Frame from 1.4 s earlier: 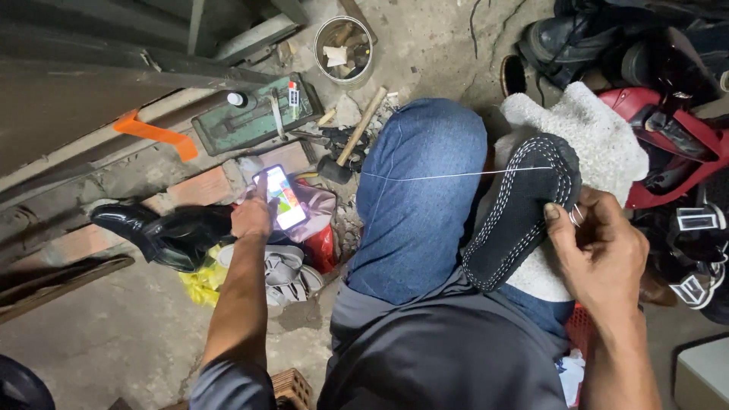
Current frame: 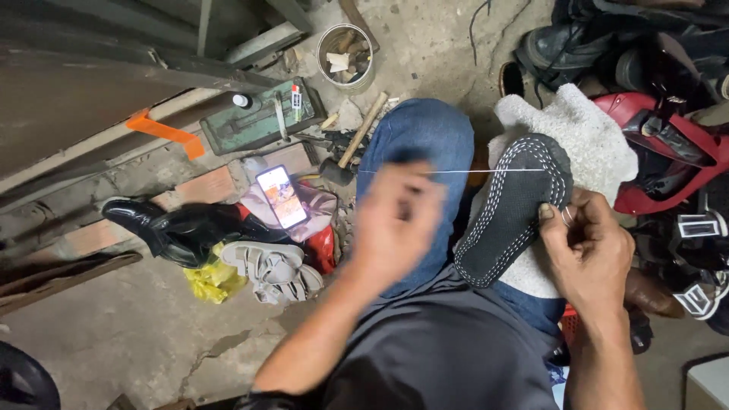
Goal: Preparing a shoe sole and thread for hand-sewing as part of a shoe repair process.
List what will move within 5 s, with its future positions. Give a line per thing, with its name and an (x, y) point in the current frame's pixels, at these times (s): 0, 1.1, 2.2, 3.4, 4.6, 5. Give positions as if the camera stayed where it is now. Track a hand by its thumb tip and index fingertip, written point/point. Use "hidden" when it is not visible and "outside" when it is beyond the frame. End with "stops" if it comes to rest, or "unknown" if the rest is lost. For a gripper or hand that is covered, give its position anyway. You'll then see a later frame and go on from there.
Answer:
black shoe sole with white stitching: (514, 210) (538, 220) (502, 219) stops
white thread: (467, 171) (468, 178) (406, 179) (392, 175) (474, 184) (458, 180)
left hand: (431, 192)/(426, 185) (524, 227)/(551, 219) (474, 213)/(518, 191) (482, 198)/(500, 185) (460, 204)/(414, 197) (460, 209)/(442, 209)
right hand: (547, 210)/(560, 206) (558, 227)/(558, 221) (558, 219)/(561, 206) (535, 197)/(534, 178) (567, 221)/(554, 213) (623, 248)/(606, 267)

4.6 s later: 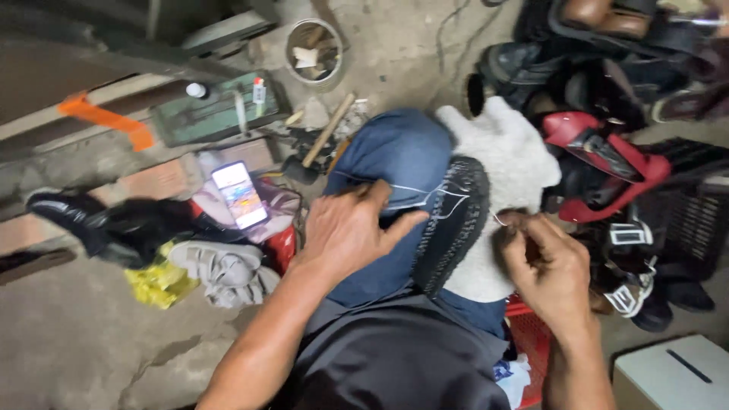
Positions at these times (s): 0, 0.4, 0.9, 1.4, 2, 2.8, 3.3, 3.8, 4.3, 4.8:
black shoe sole with white stitching: (453, 225) (453, 225) (456, 230) (455, 228) (453, 229) (457, 228) (483, 233) (486, 233) (482, 231) (474, 226)
sewing awl: hidden hidden (463, 215) (454, 206) (469, 199) (256, 268) (470, 235) (452, 233) (423, 209) (433, 198)
white thread: (433, 194) (417, 190) (366, 181) (378, 183) (364, 180) (401, 214) (356, 226) (479, 227) (371, 211) (369, 209)
left hand: (419, 213)/(375, 205) (419, 218)/(402, 218) (452, 212)/(448, 208) (463, 220)/(442, 231) (452, 192)/(455, 189) (266, 266)/(262, 269) (452, 229)/(461, 195) (443, 239)/(462, 221) (450, 213)/(484, 235) (458, 211)/(475, 233)
right hand: (516, 232)/(506, 223) (564, 260)/(549, 277) (478, 226)/(484, 203) (478, 222)/(477, 210) (478, 223)/(481, 215) (564, 218)/(583, 196) (549, 238)/(539, 254) (618, 220)/(594, 246) (495, 261)/(506, 218) (475, 255)/(508, 269)

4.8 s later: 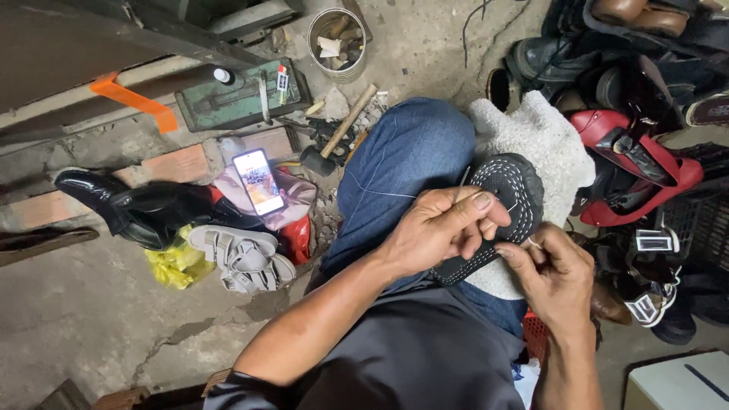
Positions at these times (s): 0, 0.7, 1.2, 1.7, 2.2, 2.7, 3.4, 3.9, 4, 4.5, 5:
black shoe sole with white stitching: (499, 219) (506, 212) (525, 242) (505, 246) (512, 245) (501, 244) (485, 241) stops
sewing awl: (461, 186) (475, 207) (486, 223) (529, 228) (530, 230) (512, 221) hidden hidden hidden hidden (433, 200)
white thread: (393, 195) (488, 199) (444, 175) (440, 170) (445, 171) (434, 168) (405, 166) (405, 164) (402, 167) (399, 164) (441, 198)
left hand: (488, 200)/(504, 223) (480, 231)/(488, 210) (451, 249)/(473, 220) (485, 249)/(519, 231) (485, 251)/(520, 231) (465, 248)/(505, 221) (454, 213)/(489, 200) (442, 218)/(468, 204) (439, 218)/(465, 205) (446, 213)/(469, 199) (463, 222)/(399, 214)
right hand: (500, 248)/(534, 264) (522, 222)/(536, 236) (559, 243)/(560, 237) (545, 244)/(541, 253) (546, 243)/(544, 252) (526, 240)/(541, 260) (543, 228)/(549, 229) (520, 240)/(516, 230) (549, 265)/(540, 254) (507, 228)/(508, 195) (521, 218)/(528, 189)

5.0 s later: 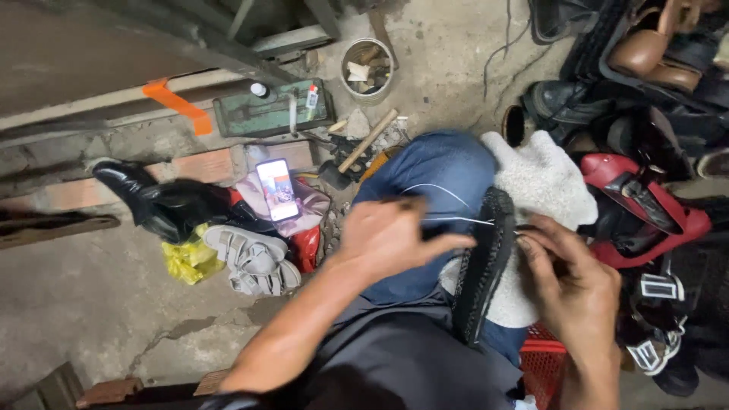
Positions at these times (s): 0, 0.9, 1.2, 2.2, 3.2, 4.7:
black shoe sole with white stitching: (483, 264) (487, 266) (486, 259) (485, 264) (489, 264) (523, 282)
sewing awl: (442, 220) (488, 247) (487, 245) (313, 217) (496, 263) (534, 265)
white thread: (450, 219) (449, 191) (432, 183) (416, 216) (420, 211) (467, 219)
left hand: (468, 243)/(408, 230) (472, 241)/(471, 237) (483, 260)/(469, 270) (301, 218)/(303, 229) (478, 255)/(505, 226) (491, 283)/(526, 264)
right hand: (524, 245)/(532, 218) (502, 255)/(521, 233) (503, 252)/(506, 238) (543, 258)/(542, 257) (507, 275)/(516, 262) (548, 284)/(540, 276)

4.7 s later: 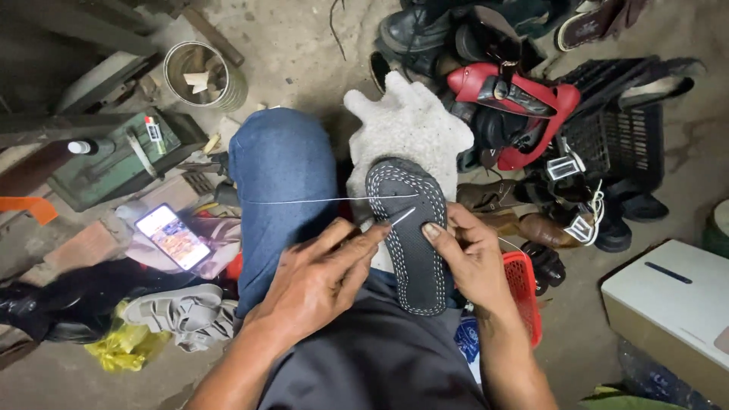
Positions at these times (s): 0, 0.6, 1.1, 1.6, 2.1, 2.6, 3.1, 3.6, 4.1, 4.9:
black shoe sole with white stitching: (412, 235) (413, 234) (399, 235) (363, 242) (355, 242) (353, 243) (356, 241) (350, 249) (353, 243) (371, 238)
sewing awl: (398, 220) (404, 212) hidden hidden hidden hidden hidden (325, 207) (336, 212) (353, 220)
white thread: (330, 199) (332, 199) (314, 200) (274, 203) (250, 202) (252, 204) (254, 199) (333, 202) (305, 208) (281, 204)
left hand: (366, 256)/(388, 223) (373, 251)/(394, 216) (359, 244)/(386, 208) (337, 220)/(348, 195) (327, 217)/(341, 202) (331, 218)/(341, 201) (335, 213)/(343, 200) (349, 224)/(307, 211) (313, 222)/(311, 230) (352, 234)/(347, 235)
right hand: (428, 229)/(421, 223) (426, 228)/(420, 216) (397, 240)/(414, 216) (419, 208)/(418, 205) (394, 222)/(391, 214) (395, 228)/(390, 217) (385, 208)/(377, 182) (391, 214)/(388, 175) (435, 260)/(419, 265) (385, 221)/(387, 184)

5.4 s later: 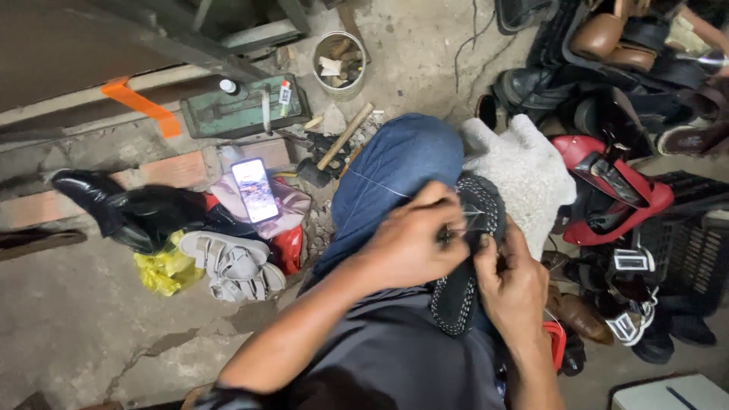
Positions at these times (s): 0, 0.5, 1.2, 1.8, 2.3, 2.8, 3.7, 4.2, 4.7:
black shoe sole with white stitching: (469, 253) (464, 252) (462, 257) (504, 258) (502, 256) (505, 257) (513, 257) (511, 258) (506, 257)
sewing awl: (467, 214) (468, 230) (470, 252) (486, 222) (506, 219) (532, 237) (540, 234) (541, 235) hidden
white thread: (387, 188) (411, 207) (387, 202) (415, 203) (427, 206) (450, 208) (448, 207) (444, 208) (436, 203)
left hand: (452, 240)/(453, 233) (228, 188)/(217, 195) (456, 232)/(479, 222) (450, 243)/(471, 216) (468, 252)/(493, 225) (491, 258)/(522, 239) (505, 249)/(529, 243) (503, 248)/(530, 241) (490, 239)/(517, 238)
right hand: (486, 244)/(499, 215) (629, 242)/(608, 277) (476, 259)/(486, 242) (519, 260)/(520, 262) (523, 257)/(521, 249) (536, 254)/(527, 255) (527, 250)/(521, 243) (527, 253)/(523, 245) (513, 260)/(528, 242)

